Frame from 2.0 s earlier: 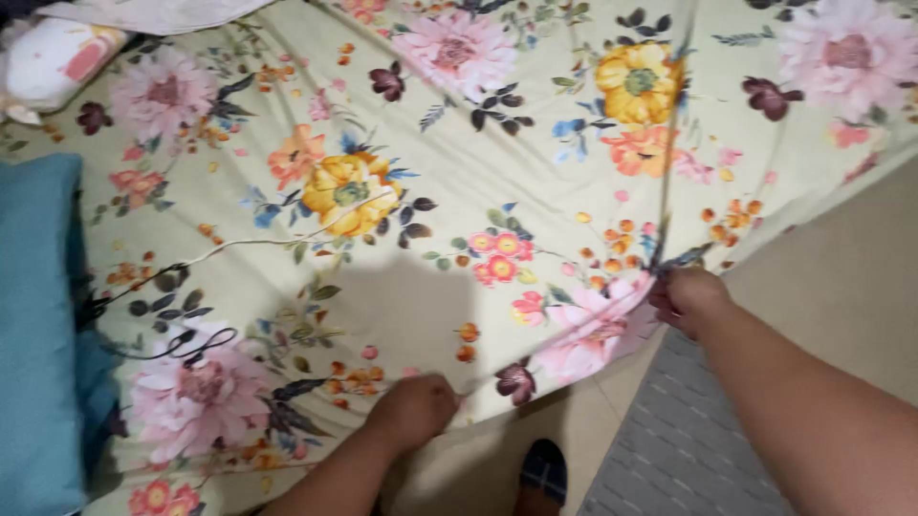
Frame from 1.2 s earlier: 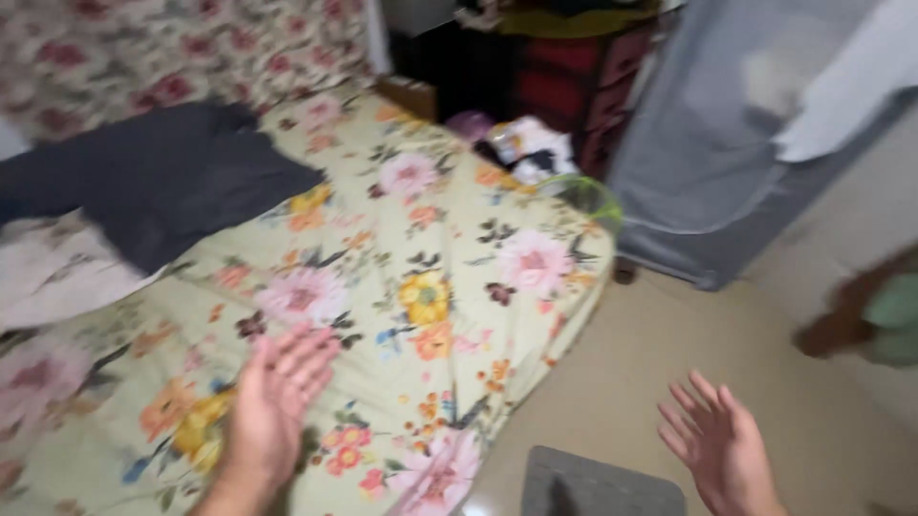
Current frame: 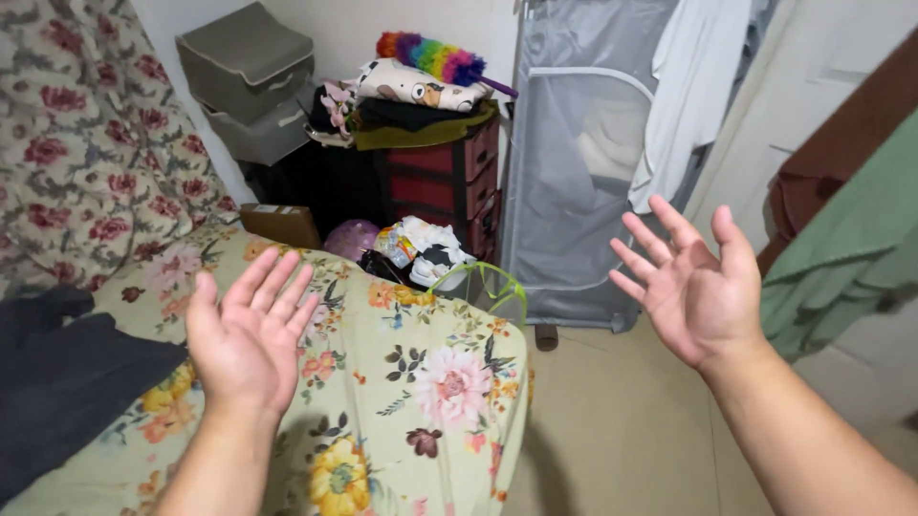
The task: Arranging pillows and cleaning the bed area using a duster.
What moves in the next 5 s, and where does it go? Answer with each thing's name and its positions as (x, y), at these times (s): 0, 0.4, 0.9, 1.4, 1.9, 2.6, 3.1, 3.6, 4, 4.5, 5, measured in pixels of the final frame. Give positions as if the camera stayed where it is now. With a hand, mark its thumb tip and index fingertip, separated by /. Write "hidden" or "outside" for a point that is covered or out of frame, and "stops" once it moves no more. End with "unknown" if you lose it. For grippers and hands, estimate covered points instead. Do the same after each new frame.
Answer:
green floral bed sheet: (316, 387) (316, 387) (316, 387) (316, 387) (316, 387) (316, 387) (335, 436) (332, 418) (320, 426) (297, 451) outside
left hand: (200, 278)/(276, 249) (363, 231)/(395, 211) (381, 251)/(386, 238) (308, 237)/(316, 224) (290, 252)/(277, 234) (364, 351)/(349, 364) (467, 380)/(444, 391) (475, 389)/(473, 389) (497, 389)/(492, 397) (478, 445)/(482, 451) (385, 360)/(372, 373)
right hand: (723, 212)/(645, 200) (739, 188)/(674, 193) (623, 164)/(580, 178) (514, 165)/(483, 170) (433, 142)/(404, 161) (386, 276)/(372, 279) (449, 343)/(432, 349) (447, 327)/(447, 331) (451, 332)/(452, 334) (446, 345)/(454, 345) (388, 288)/(387, 304)

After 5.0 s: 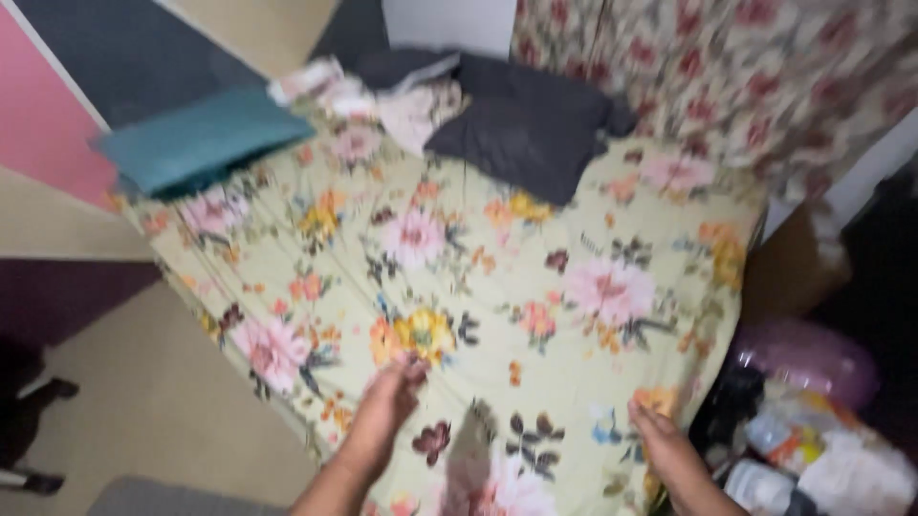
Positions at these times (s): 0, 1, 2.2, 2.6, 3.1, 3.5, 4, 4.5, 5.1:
left hand: (395, 359)/(415, 355) outside outside outside outside outside outside outside outside
right hand: (636, 408)/(621, 414) (594, 139)/(539, 134) outside outside outside outside outside outside outside

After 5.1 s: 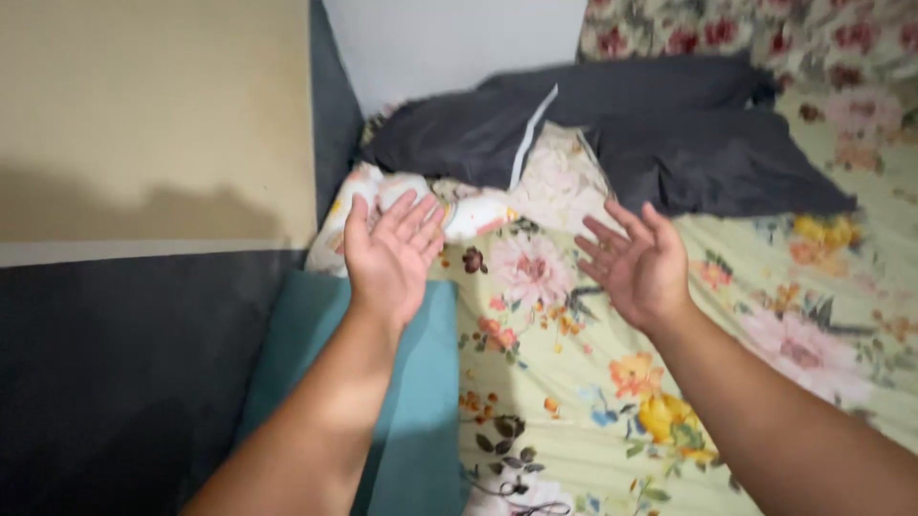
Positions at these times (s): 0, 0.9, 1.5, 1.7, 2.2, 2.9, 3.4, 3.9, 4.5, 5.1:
large dark gray pillow: (456, 136) (456, 136) (456, 136) (456, 136) (456, 136) (456, 136) (456, 136) (450, 121) (525, 218) (567, 261)
left hand: (355, 199)/(416, 191) (377, 137)/(457, 124) (441, 159)/(504, 154) (460, 157)/(515, 151) (509, 115)/(544, 121) (520, 176)/(513, 165) (504, 183)/(511, 172) (508, 156)/(505, 142) (562, 270)/(564, 255) (465, 197)/(482, 199)
right hand: (651, 209)/(605, 203) (818, 145)/(718, 124) outside/(824, 140) outside/(853, 167) (841, 189)/(774, 171) (631, 173)/(600, 167) (635, 184)/(610, 180) (637, 195)/(611, 193) (594, 246)/(576, 254) (605, 275)/(597, 262)

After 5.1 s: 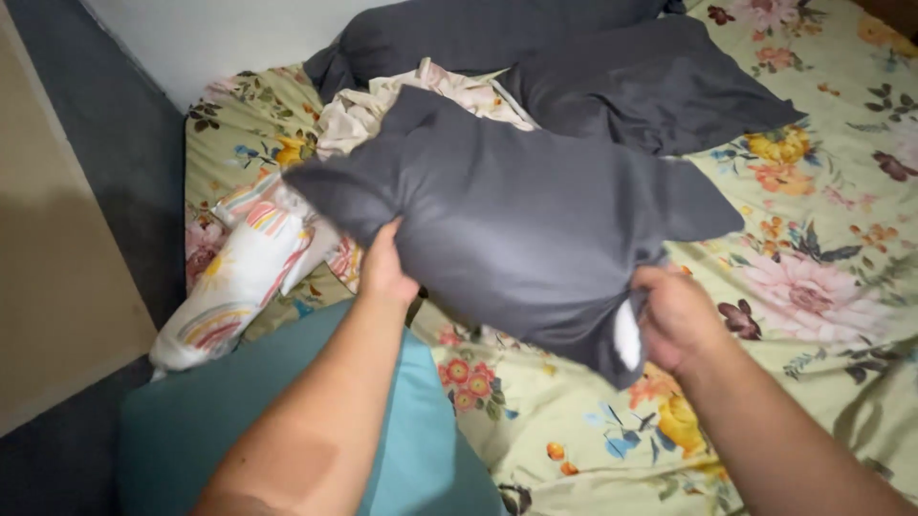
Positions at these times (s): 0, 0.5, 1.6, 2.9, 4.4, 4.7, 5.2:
large dark gray pillow: (516, 229) hidden outside (363, 452) (380, 464) (381, 478) outside
left hand: (401, 216)/(421, 208) (554, 159)/(551, 152) (459, 483)/(417, 440) outside outside/(333, 493) outside/(317, 507) outside
right hand: (625, 275)/(605, 259) (789, 283)/(773, 304) (648, 362)/(636, 340) (485, 404)/(487, 412) (470, 496)/(447, 427) (481, 482)/(476, 412) (844, 384)/(758, 317)

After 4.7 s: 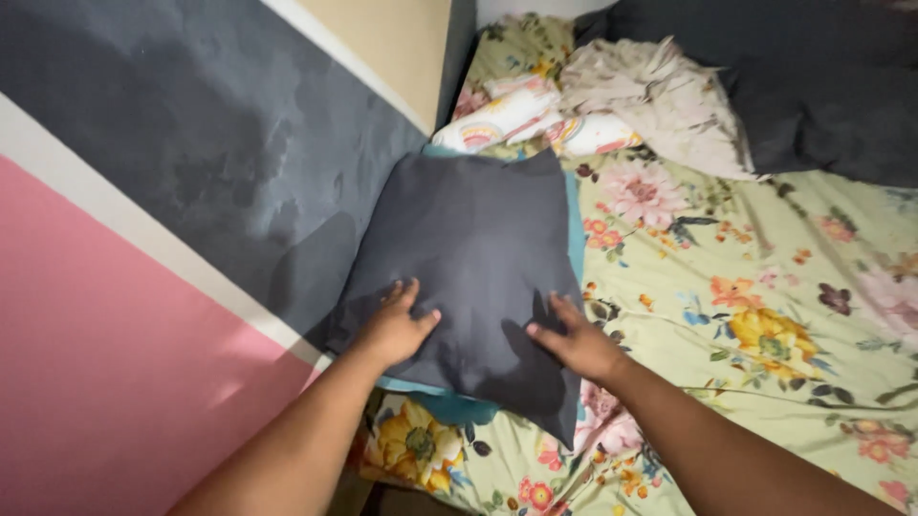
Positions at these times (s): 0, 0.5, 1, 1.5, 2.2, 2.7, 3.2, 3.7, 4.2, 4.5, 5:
large dark gray pillow: (470, 280) (306, 235) stops
small dark gray pillow: (825, 122) (825, 122) (825, 122) (825, 122) (825, 122) (825, 122) (825, 122) outside outside outside outside
left hand: (435, 318)/(411, 280) (312, 225)/(342, 195) (593, 222)/(606, 180) outside/(916, 236) outside outside (853, 135)/(811, 155) (829, 163)/(800, 164) (821, 172)/(798, 175) (790, 153)/(770, 150) outside
right hand: (534, 333)/(554, 294) outside/(878, 298) outside outside outside outside outside outside outside outside outside

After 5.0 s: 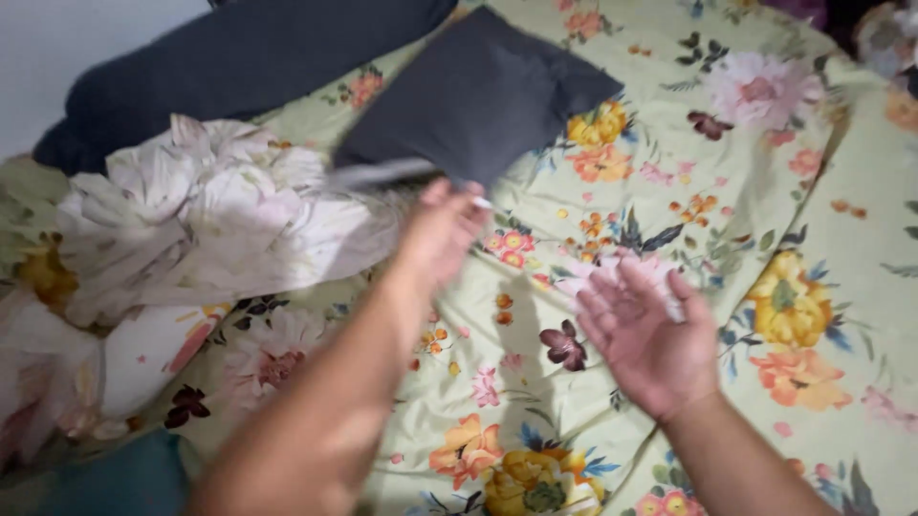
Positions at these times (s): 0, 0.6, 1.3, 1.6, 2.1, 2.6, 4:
small dark gray pillow: (473, 103) (582, 366) (596, 492) outside outside outside outside
left hand: (477, 193)/(473, 184) (520, 499)/(593, 502) outside outside outside outside outside
right hand: (679, 277)/(613, 266) (685, 470)/(654, 428) outside outside outside outside outside

